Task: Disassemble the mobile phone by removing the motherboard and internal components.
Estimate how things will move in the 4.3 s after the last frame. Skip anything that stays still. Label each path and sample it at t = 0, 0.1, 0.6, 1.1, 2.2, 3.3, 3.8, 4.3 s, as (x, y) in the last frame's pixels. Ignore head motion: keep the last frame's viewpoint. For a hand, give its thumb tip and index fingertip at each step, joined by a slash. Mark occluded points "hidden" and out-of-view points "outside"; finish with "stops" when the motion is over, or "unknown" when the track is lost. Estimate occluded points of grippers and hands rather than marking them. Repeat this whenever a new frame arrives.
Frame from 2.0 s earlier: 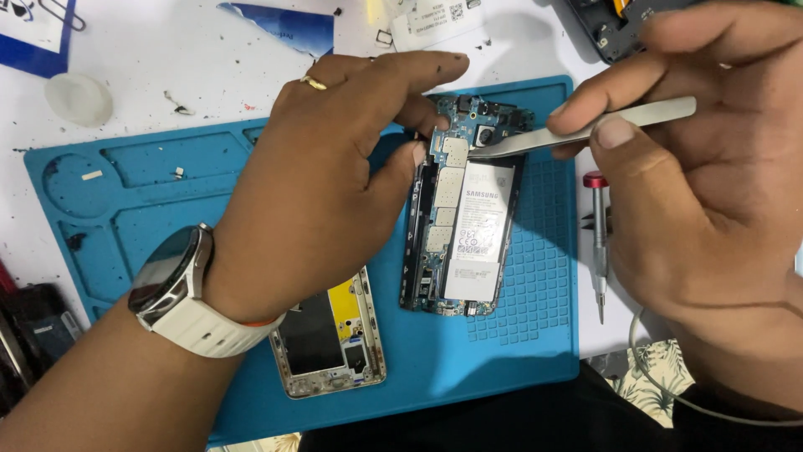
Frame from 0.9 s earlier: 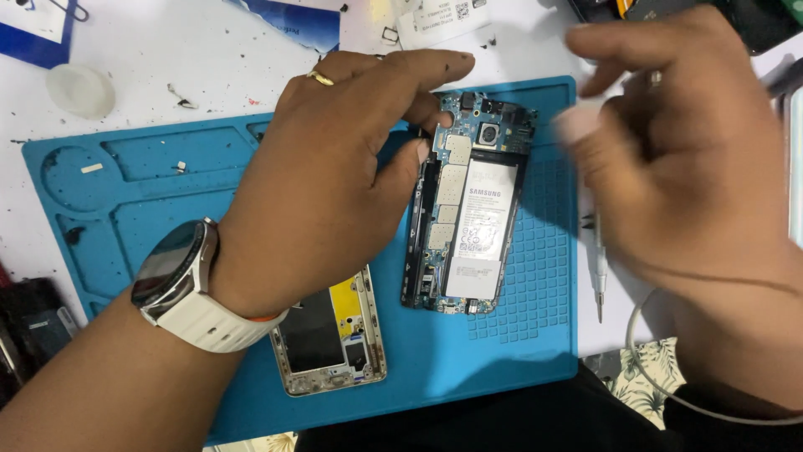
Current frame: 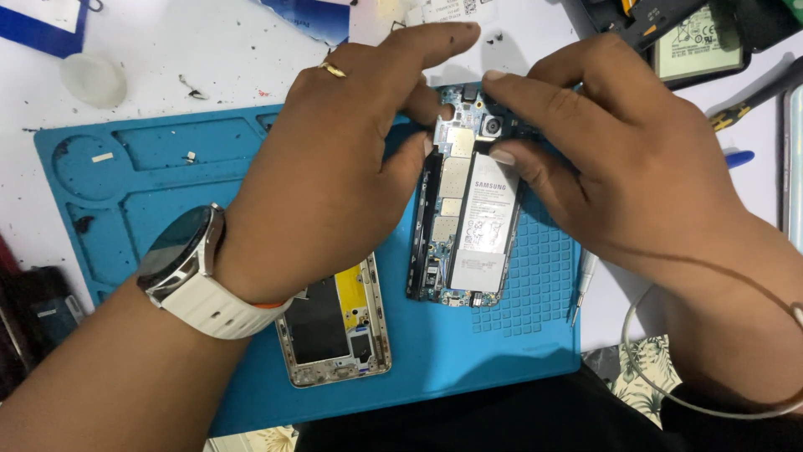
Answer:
left hand: (416, 142)/(468, 40) (416, 144)/(464, 26) (416, 140)/(463, 19) (425, 153)/(456, 5) (426, 158)/(458, 1) (408, 138)/(457, 54) (425, 145)/(464, 54) (423, 140)/(462, 83)
right hand: (505, 155)/(503, 79) (502, 154)/(500, 79) (495, 151)/(501, 78) (494, 150)/(500, 86) (503, 163)/(536, 74) (513, 162)/(497, 148) (523, 176)/(507, 146) (693, 49)/(634, 29)

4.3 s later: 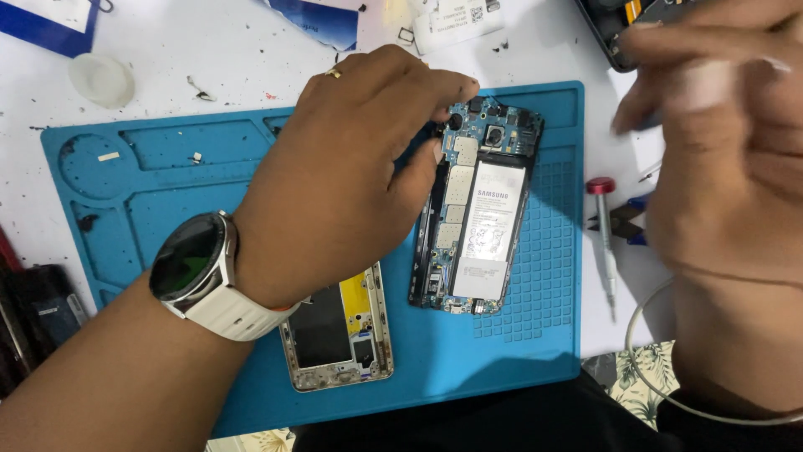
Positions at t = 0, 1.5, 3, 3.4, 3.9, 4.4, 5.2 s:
opened Samsung phone with battery and motherboard: (477, 207) (476, 218) (470, 233) stops
metal tweezers: hidden (658, 82) (643, 83) (634, 82) (617, 92) (642, 71) (629, 78)
left hand: (429, 146)/(470, 90) (415, 171)/(459, 113) (409, 198)/(444, 141) stops
right hand: (700, 62)/(640, 41) (733, 69)/(650, 38) (655, 57)/outside (632, 54)/outside (623, 65)/outside (668, 47)/(641, 36) (640, 25)/(687, 17)

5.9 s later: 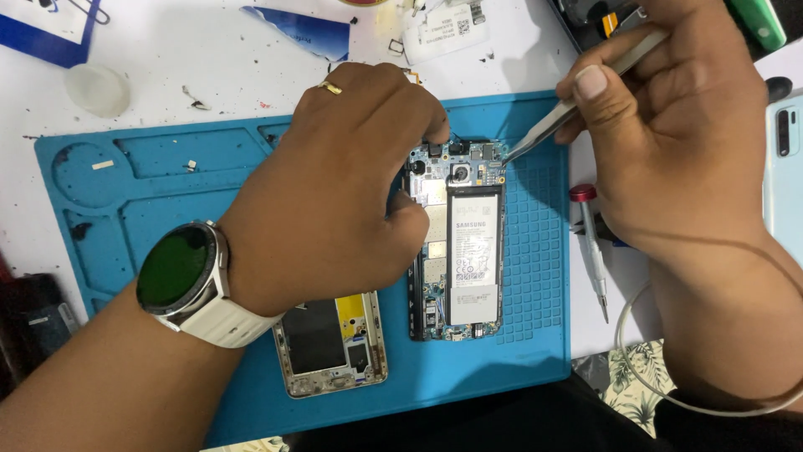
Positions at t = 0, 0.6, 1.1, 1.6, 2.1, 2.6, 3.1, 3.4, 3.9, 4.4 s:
opened Samsung phone with battery and motherboard: (457, 240) (459, 238) (461, 239) (462, 238) (461, 240) (452, 242) (442, 249) (437, 245) (449, 235) (444, 239)
metal tweezers: (586, 95) (604, 80) (591, 96) (587, 99) (602, 96) (678, 102) (621, 111) (605, 101) (604, 104) (590, 196)
left hand: (400, 206)/(435, 148) (399, 207)/(435, 152) (402, 207)/(434, 150) (402, 206)/(437, 148) (395, 204)/(439, 144) (390, 202)/(430, 149) (413, 143)/(429, 137) (416, 136)/(436, 127) (434, 137)/(442, 130) (394, 144)/(442, 125)
right hand: (583, 59)/outside (604, 40)/outside (591, 61)/outside (595, 62)/outside (620, 49)/outside (722, 42)/(674, 83) (605, 135)/outside (568, 134)/outside (553, 140)/(606, 13) (517, 158)/(527, 87)

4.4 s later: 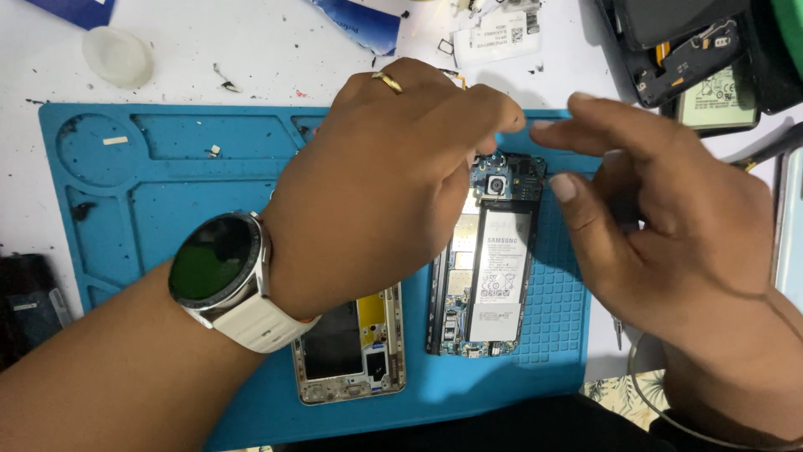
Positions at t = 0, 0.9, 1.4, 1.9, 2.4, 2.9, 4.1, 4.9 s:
metal tweezers: (640, 223) hidden hidden (528, 201) stops
left hand: (439, 148)/(500, 135) (477, 167)/(475, 142) (474, 166)/(471, 145) (447, 143)/(451, 173) (460, 188)/(457, 198) (453, 170)/(427, 207) (450, 192)/(440, 204) (440, 157)/(429, 210)
right hand: (562, 176)/(586, 103) (551, 182)/(563, 90) (539, 183)/(532, 134) (547, 197)/(513, 154) (538, 204)/(520, 152) (539, 190)/(514, 150) (539, 197)/(514, 153) (540, 197)/(515, 149)

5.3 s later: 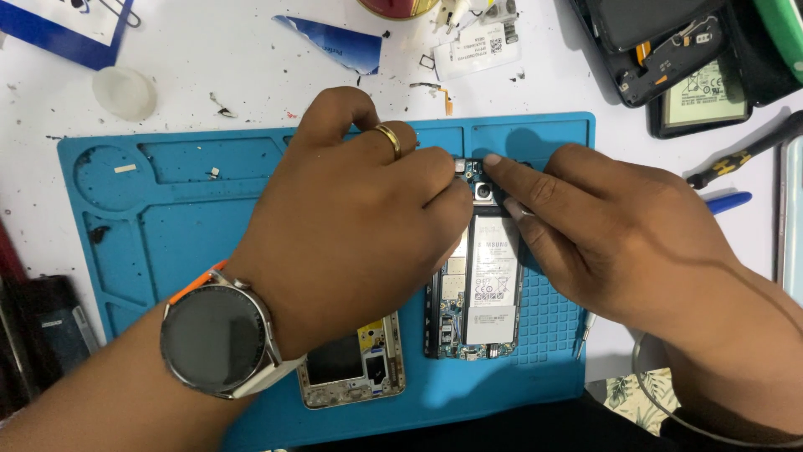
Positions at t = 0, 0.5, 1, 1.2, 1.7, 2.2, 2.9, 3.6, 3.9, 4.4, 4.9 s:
metal tweezers: (514, 207) (513, 210) (514, 210) (515, 211) (549, 224) (584, 238) (576, 234) (577, 235) (570, 236) (560, 228) (557, 230)
left hand: (425, 183)/(418, 213) (433, 174)/(425, 212) (443, 197)/(426, 208) (446, 200)/(429, 198) (418, 205)/(462, 188) (414, 198)/(454, 180) (415, 196)/(455, 181) (414, 202)/(455, 178) (422, 178)/(437, 176) (376, 204)/(364, 226) (376, 215)/(409, 206)
right hand: (520, 205)/(494, 160) (518, 210)/(494, 159) (518, 206)/(495, 161) (521, 208)/(495, 160) (565, 179)/(532, 142) (586, 225)/(540, 208) (580, 212)/(524, 190) (573, 215)/(523, 189) (574, 222)/(523, 190) (517, 229)/(506, 174) (517, 231)/(507, 167)

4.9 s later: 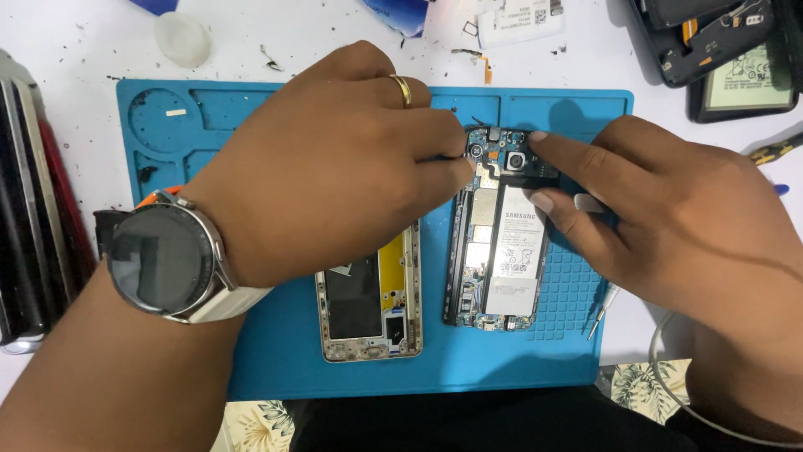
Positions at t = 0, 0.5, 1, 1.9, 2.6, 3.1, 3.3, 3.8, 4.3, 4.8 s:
opened Samsung phone with battery and motherboard: (501, 230) (499, 229) (501, 230) (497, 232) (508, 224) (536, 236) (556, 125) (561, 241) (549, 250) (554, 248)
metal tweezers: (590, 203) (587, 204) (596, 201) (634, 207) (634, 203) (718, 144) (768, 127) (697, 178) (673, 231) hidden
left hand: (412, 178)/(446, 168) (418, 171)/(436, 173) (456, 182)/(444, 183) (440, 300)/(523, 166) (460, 296)/(550, 97) (491, 133)/(525, 114) (439, 69)/(482, 19) (538, 210)/(586, 185) (536, 206)/(537, 173) (507, 210)/(504, 169)
right hand: (549, 204)/(544, 139) (549, 207)/(540, 138) (551, 196)/(547, 135) (574, 204)/(573, 151) (550, 243)/(566, 129) (621, 168)/(611, 113) (691, 122)/(690, 71) (643, 179)/(590, 120) (584, 244)/(579, 146) (645, 221)/(593, 144)

